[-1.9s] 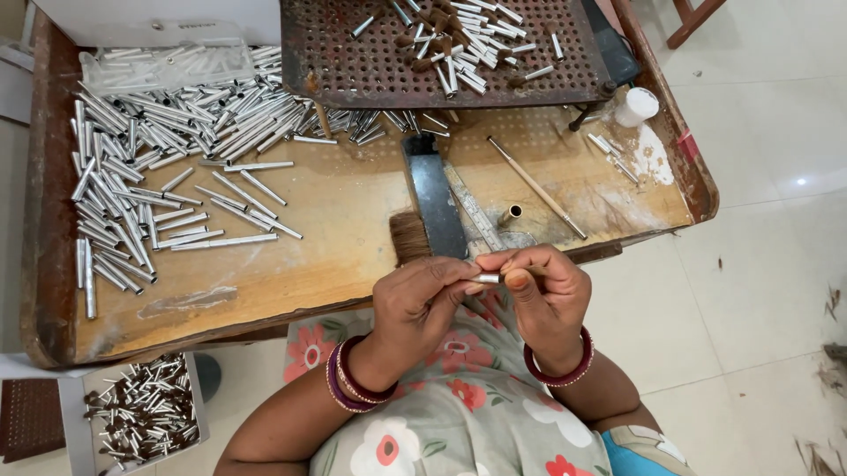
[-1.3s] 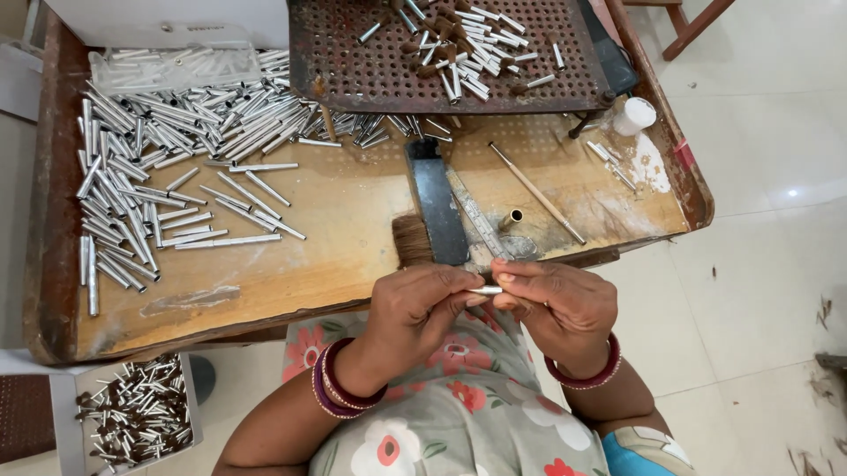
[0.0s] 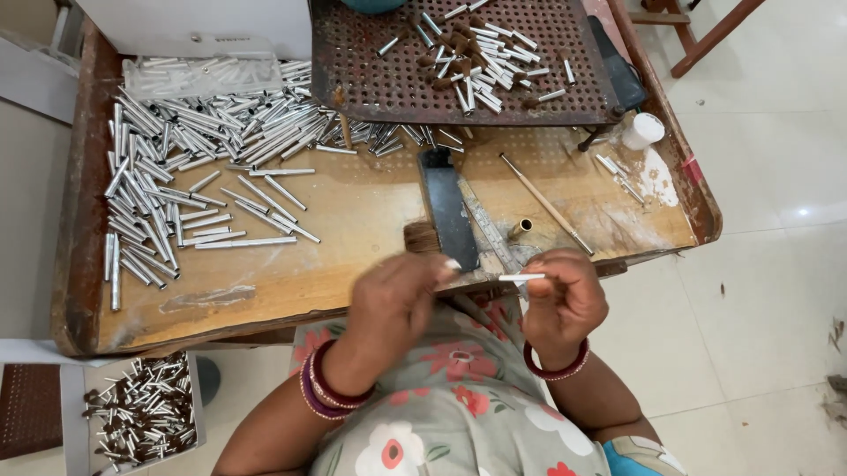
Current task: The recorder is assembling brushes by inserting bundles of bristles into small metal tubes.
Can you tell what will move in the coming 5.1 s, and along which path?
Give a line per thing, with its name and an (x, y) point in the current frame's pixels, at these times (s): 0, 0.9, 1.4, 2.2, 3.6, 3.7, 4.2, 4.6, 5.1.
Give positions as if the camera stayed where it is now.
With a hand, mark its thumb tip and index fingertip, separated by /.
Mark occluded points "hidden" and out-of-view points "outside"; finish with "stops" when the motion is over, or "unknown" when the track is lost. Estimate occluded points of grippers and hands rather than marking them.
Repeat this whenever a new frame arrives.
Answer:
wooden rod with metal tip: (545, 204) (515, 257) (494, 268) (621, 210) stops
small silver metal tube: (521, 278) (420, 232) (428, 238) (492, 293) (508, 294) (514, 303) (536, 305) (534, 303) (536, 90)
small bundle of brown bristles: hidden hidden hidden hidden (495, 280) (505, 290) (526, 291) (524, 288) (514, 82)
left hand: (445, 280)/(452, 269) (414, 238)/(418, 234) (426, 245)/(430, 240) (472, 285)/(480, 273) (507, 303)/(496, 309) (511, 311)/(502, 312) (494, 342)/(488, 319) (493, 336)/(481, 320) (482, 326)/(488, 313)
right hand: (526, 287)/(531, 272) (532, 263)/(543, 254) (508, 277)/(519, 272) (493, 304)/(497, 287) (497, 345)/(505, 319) (511, 330)/(521, 312) (542, 313)/(540, 302) (544, 314)/(537, 299) (573, 126)/(571, 95)

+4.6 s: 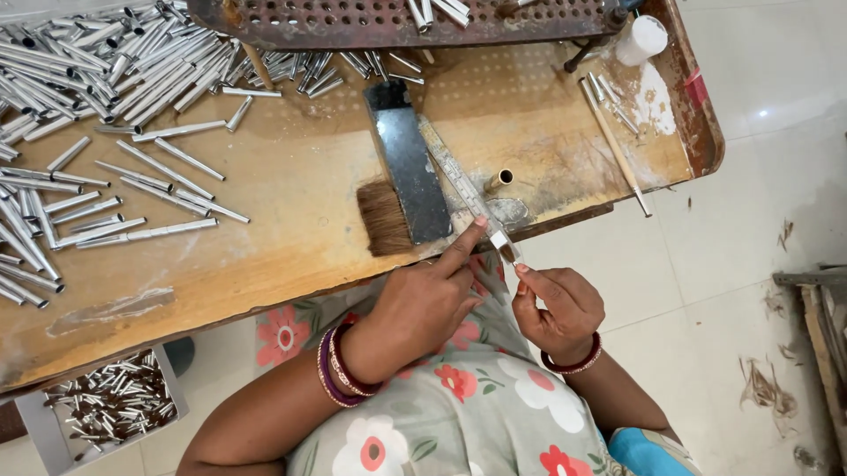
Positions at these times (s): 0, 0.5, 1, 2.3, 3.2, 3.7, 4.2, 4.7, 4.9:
small silver metal tube: (519, 268) outside hidden hidden hidden hidden hidden hidden hidden
small bundle of brown bristles: (507, 253) outside hidden hidden hidden hidden hidden hidden hidden
small bundle of brown bristles: hidden hidden hidden hidden (389, 234) (443, 254) (471, 263) (517, 183) (516, 187)
left hand: (474, 306)/(460, 290) (458, 326)/(465, 312) outside/(359, 458) (393, 275)/(347, 183) (388, 250)/(378, 232) (411, 263)/(397, 250) (464, 276)/(461, 278) (501, 192)/(513, 127) (504, 199)/(522, 131)
right hand: (529, 279)/(522, 266) (577, 54)/(577, 3) (739, 419)/(735, 402) (434, 251)/(441, 230) (397, 232)/(406, 227) (461, 257)/(469, 239) (474, 282)/(479, 259) (532, 175)/(529, 172) (527, 179)/(527, 178)

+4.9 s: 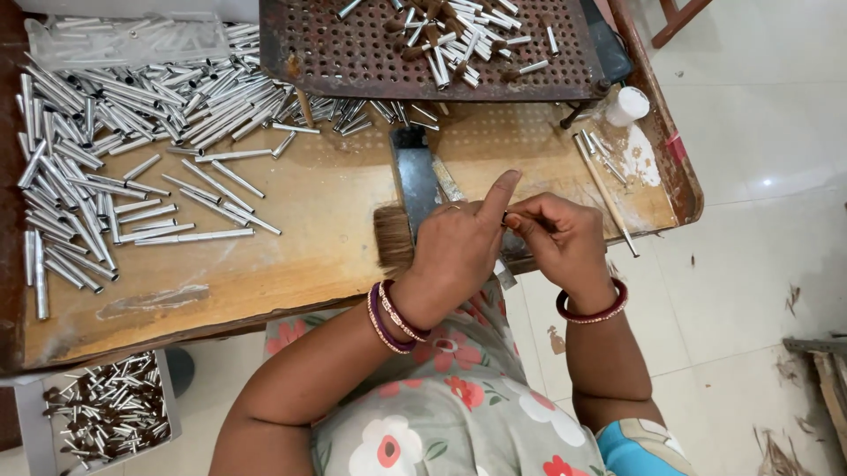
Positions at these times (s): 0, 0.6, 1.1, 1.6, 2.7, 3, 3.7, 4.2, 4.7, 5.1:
small bundle of brown bristles: (507, 217) (506, 211) (514, 218) (514, 218) (505, 211) (505, 210) (504, 267) (494, 260) (529, 241) (493, 266)
left hand: (497, 227)/(510, 169) (403, 224)/(385, 200) (340, 225)/(337, 235) (341, 226)/(338, 240) (350, 231)/(332, 220) (400, 236)/(384, 222) (483, 261)/(480, 272) (456, 241)/(439, 235) (274, 132)/(269, 118) (475, 275)/(482, 265)
right hand: (517, 211)/(516, 210) (498, 230)/(526, 181) (488, 226)/(510, 214) (486, 227)/(505, 212) (493, 217)/(509, 202) (497, 210)/(505, 211) (525, 285)/(512, 244) (495, 260)/(502, 253) (545, 245)/(550, 235) (515, 263)/(511, 253)

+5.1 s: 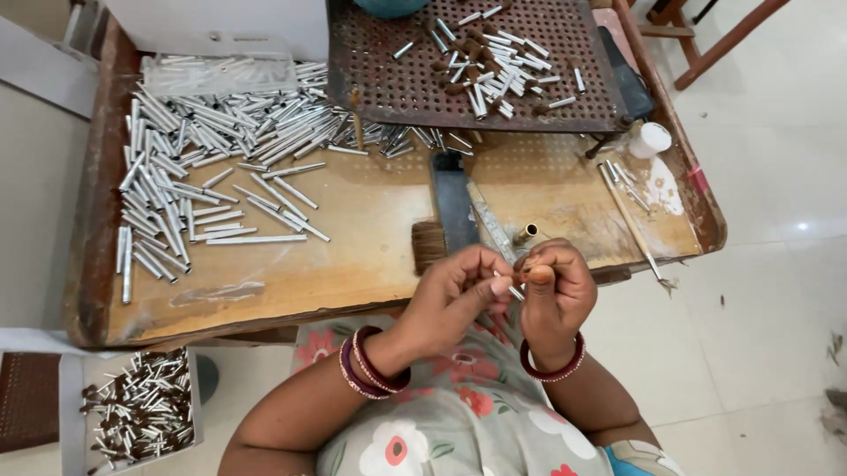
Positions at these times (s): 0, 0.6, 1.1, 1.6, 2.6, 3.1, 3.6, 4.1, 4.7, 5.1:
wooden rod with metal tip: (630, 221) (630, 221) (630, 221) (630, 221) (630, 221) (598, 232) (504, 269) (569, 219) (613, 205) (613, 205)
small silver metal tube: (510, 287) (510, 282) (511, 287) (504, 284) (458, 260) (441, 234) (449, 236) (481, 262) (503, 300) (509, 305)
left hand: (503, 284)/(509, 276) (494, 284)/(497, 272) (499, 289)/(501, 278) (487, 284)/(489, 276) (460, 266)/(461, 255) (443, 243)/(443, 233) (450, 243)/(454, 236) (482, 269)/(481, 268) (486, 282)/(495, 282) (492, 290)/(500, 282)
right hand: (541, 272)/(537, 266) (544, 281)/(533, 276) (527, 285)/(537, 277) (539, 326)/(541, 274) (588, 217)/(599, 204) (599, 236)/(605, 229) (520, 280)/(531, 270) (540, 256)/(550, 236) (509, 311)/(515, 299) (509, 317)/(515, 302)

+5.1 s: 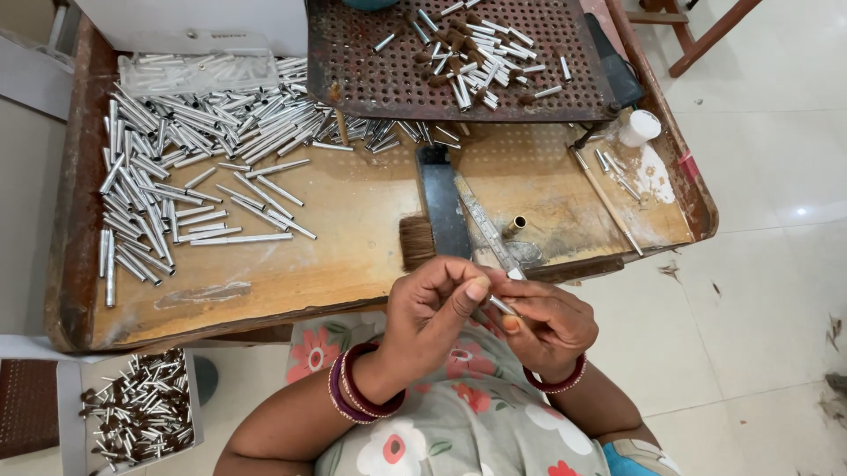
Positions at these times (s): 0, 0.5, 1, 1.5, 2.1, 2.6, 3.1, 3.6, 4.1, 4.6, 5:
small silver metal tube: (500, 305) (516, 303) (535, 301) (532, 298) (515, 226) hidden hidden hidden hidden hidden hidden
small bundle of brown bristles: hidden hidden hidden hidden hidden hidden hidden (413, 247) (434, 249) (484, 270) (528, 269)
left hand: (481, 291)/(490, 282) (513, 315)/(508, 301) (491, 335)/(485, 317) (507, 315)/(504, 298) (450, 249)/(447, 222) (420, 288)/(411, 217) (387, 265)/(377, 204) (406, 266)/(399, 233) (412, 263)/(409, 253) (472, 265)/(464, 273) (466, 259)/(463, 270)
right hand: (500, 317)/(507, 301) (512, 321)/(528, 304) (548, 311)/(542, 298) (540, 309)/(545, 304) (500, 228)/(503, 216) (482, 230)/(486, 207) (451, 277)/(457, 260) (424, 253)/(429, 249) (446, 243)/(451, 238) (478, 275)/(488, 255) (546, 262)/(546, 257)

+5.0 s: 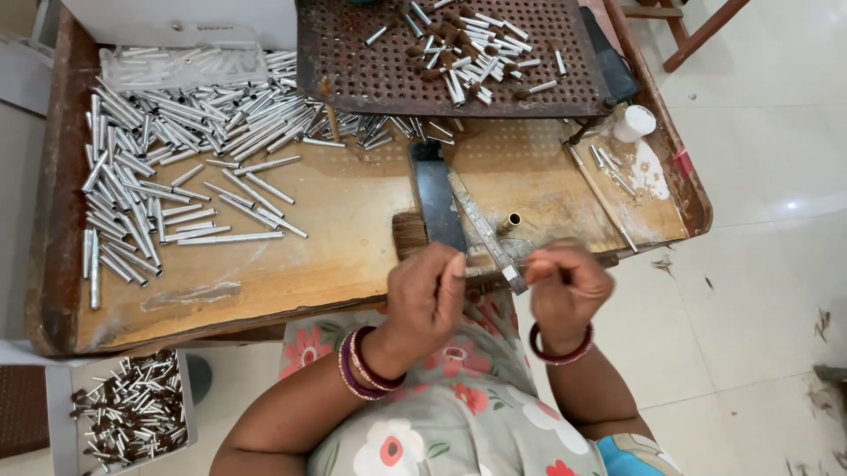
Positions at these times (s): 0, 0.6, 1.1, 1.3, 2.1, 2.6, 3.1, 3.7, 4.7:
small brass cylinder cup: (508, 223) (508, 223) (508, 223) (510, 224) (518, 225) (527, 228) (528, 226) (519, 223) (513, 224)
small bundle of brown bristles: (524, 268) (506, 267) (525, 229) (523, 230) (520, 221) (529, 224) (529, 223) (527, 215) (529, 262)
left hand: (464, 259)/(461, 270) (498, 263)/(494, 274) (510, 238)/(523, 181) (512, 238)/(527, 185) (387, 224)/(384, 229) (379, 225)/(365, 222) (370, 232)/(372, 241) (370, 230)/(359, 225) (509, 258)/(507, 267)
right hand: (542, 262)/(542, 256) (513, 272)/(518, 260) (533, 224)/(532, 223) (529, 227)/(529, 224) (506, 235)/(526, 211) (511, 229)/(526, 218) (509, 230)/(525, 222) (518, 215)/(529, 207) (542, 272)/(539, 248)

